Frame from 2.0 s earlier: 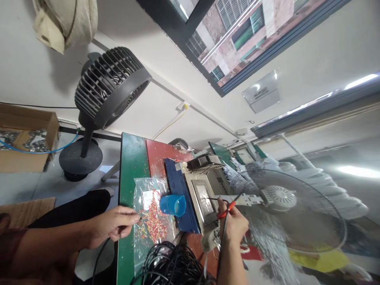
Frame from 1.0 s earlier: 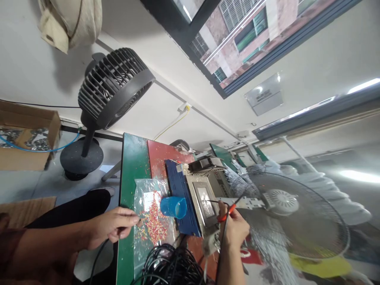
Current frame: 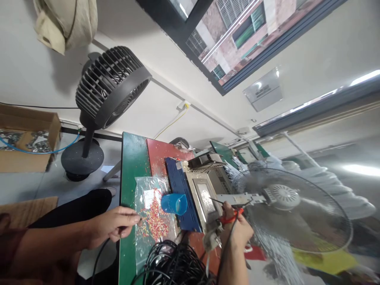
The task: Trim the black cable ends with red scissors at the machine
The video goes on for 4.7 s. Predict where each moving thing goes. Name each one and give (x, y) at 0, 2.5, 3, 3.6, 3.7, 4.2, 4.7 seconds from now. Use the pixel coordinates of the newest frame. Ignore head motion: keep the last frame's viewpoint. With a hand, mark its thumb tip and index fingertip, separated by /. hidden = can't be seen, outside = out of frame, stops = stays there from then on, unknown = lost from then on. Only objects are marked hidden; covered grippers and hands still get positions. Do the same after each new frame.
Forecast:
red-handled scissors: (237, 214) hidden (161, 248) (173, 252) (177, 254) (176, 255) (174, 259)
black cable: (106, 242) (110, 270) (114, 256) (115, 255) (116, 265) (116, 275) (118, 278)
left hand: (141, 218)/(135, 227) (156, 235)/(154, 235) (163, 227)/(159, 223) (163, 229)/(162, 225) (164, 249)/(165, 238) (164, 254)/(162, 248) (164, 255)/(160, 254)

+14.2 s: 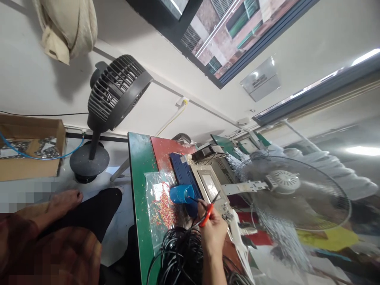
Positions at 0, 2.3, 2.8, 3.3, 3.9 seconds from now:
left hand: (83, 191)/(80, 202) (114, 213)/(124, 208) unknown

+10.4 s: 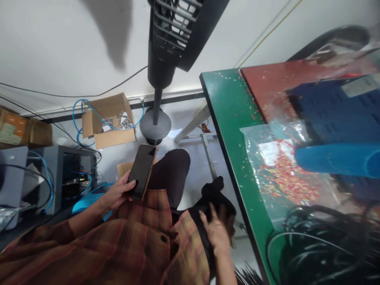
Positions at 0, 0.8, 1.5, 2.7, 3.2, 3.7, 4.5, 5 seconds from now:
black smartphone: (141, 172) (181, 184) (190, 191) (188, 197) (189, 196) (189, 197) (186, 196) (185, 199)
left hand: (137, 182)/(141, 171) (175, 195)/(180, 180) (185, 206)/(185, 178) (176, 193)/(189, 185) (176, 196)/(190, 187) (176, 195)/(190, 187) (172, 193)/(187, 188) (173, 194)/(187, 190)

